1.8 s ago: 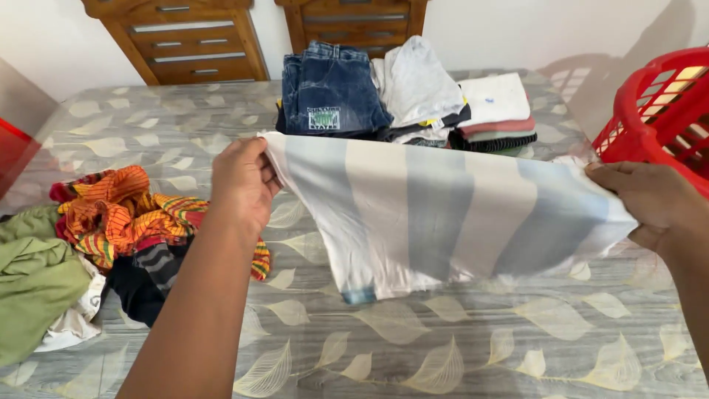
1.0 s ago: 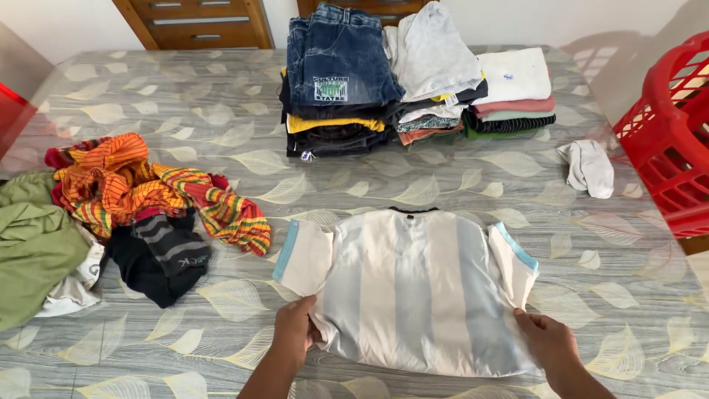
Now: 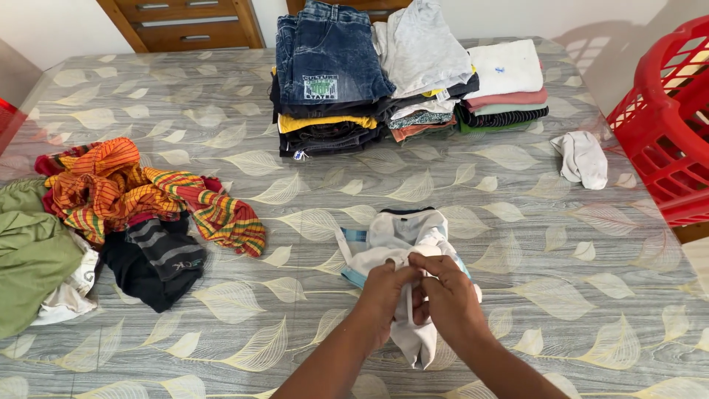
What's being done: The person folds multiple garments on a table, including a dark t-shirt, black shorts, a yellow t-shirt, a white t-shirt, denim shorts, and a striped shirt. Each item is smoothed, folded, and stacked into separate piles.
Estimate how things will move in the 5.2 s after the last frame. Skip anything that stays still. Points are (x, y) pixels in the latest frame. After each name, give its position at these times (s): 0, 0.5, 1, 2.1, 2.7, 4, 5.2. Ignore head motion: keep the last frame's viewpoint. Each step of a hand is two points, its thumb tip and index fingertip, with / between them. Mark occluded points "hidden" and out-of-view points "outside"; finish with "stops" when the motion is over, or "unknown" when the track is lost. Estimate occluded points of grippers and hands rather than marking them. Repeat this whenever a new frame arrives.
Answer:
blue and white striped shirt: (410, 272) (439, 254) (455, 217) (530, 24) (418, 293) (407, 274) (409, 279)
left hand: (415, 268)/(413, 276) (412, 206)/(446, 209) (404, 149)/(455, 135) outside (370, 359)/(375, 349) (387, 315)/(384, 286) (378, 355)/(388, 332)
right hand: (426, 280)/(409, 262) (477, 207)/(463, 181) (493, 210)/(443, 209) outside (542, 393)/(539, 367) (423, 283)/(440, 271) (445, 355)/(440, 315)

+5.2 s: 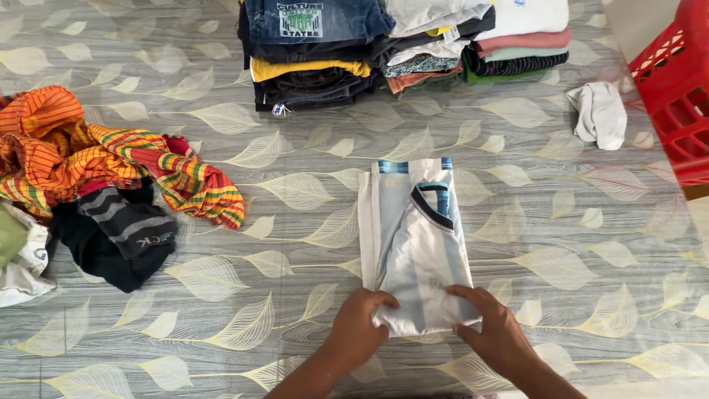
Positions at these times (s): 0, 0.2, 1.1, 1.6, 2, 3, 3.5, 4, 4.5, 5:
blue and white striped shirt: (415, 249) (416, 254) (423, 236) (422, 229) (413, 228) (579, 3) outside outside outside outside
left hand: (383, 329)/(394, 305) (382, 344)/(394, 305) (388, 218)/(372, 193) (411, 233)/(417, 193) (399, 230)/(397, 188) (515, 30)/outside outside (525, 6)/outside (364, 125)/(359, 48) (174, 218)/(121, 161)
right hand: (454, 327)/(448, 286) (465, 338)/(453, 288) (458, 212)/(454, 214) (442, 214)/(449, 189) (427, 225)/(448, 193) (606, 2)/outside unknown

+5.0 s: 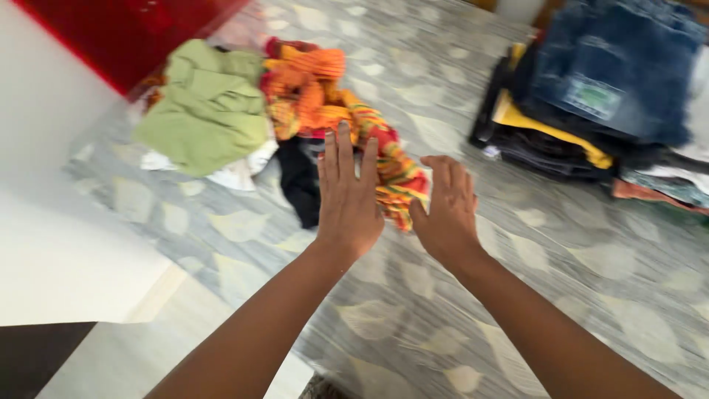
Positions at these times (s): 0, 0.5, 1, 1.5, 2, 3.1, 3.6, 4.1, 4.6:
orange checked cloth with red striped ends: (332, 116) (287, 107) (329, 130) (479, 249) (501, 297) (515, 254) (538, 286) (648, 265) (675, 250)
black and grey striped sock: (302, 171) (302, 171) (310, 199) hidden hidden hidden hidden hidden hidden
left hand: (366, 195)/(365, 136) (244, 202)/(232, 154) (318, 135)/(332, 136) (421, 174)/(421, 147) (442, 241)/(440, 199) outside (588, 229)/(616, 203) outside outside
right hand: (413, 202)/(419, 158) (327, 176)/(317, 152) (438, 152)/(440, 149) outside (560, 358)/(563, 328) (542, 259)/(551, 240) (635, 247)/(613, 228) outside outside

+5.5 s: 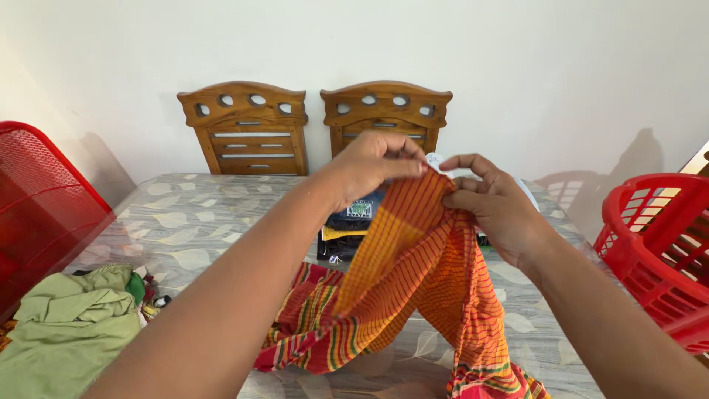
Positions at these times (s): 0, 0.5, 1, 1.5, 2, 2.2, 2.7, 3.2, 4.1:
orange checked cloth with red striped ends: (404, 272) (392, 178) (364, 183) (370, 228) (362, 194) (348, 195) (316, 202) (345, 202) (332, 205)
left hand: (424, 167)/(425, 166) outside unknown
right hand: (445, 196)/(439, 172) (462, 140)/(464, 137) (458, 205)/(456, 191) (423, 116)/(410, 118) (440, 119)/(440, 131) (448, 125)/(438, 133) (385, 107)/(382, 77) (455, 193)/(450, 187) (424, 218)/(420, 196)

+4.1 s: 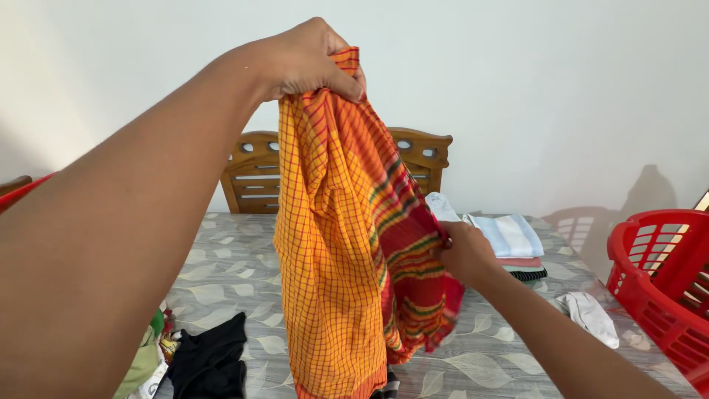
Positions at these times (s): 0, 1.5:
orange checked cloth with red striped ends: (354, 238) (336, 202)
left hand: (357, 98)/(357, 92) (323, 39)/(323, 41)
right hand: (436, 251)/(432, 231) (425, 276)/(423, 240)

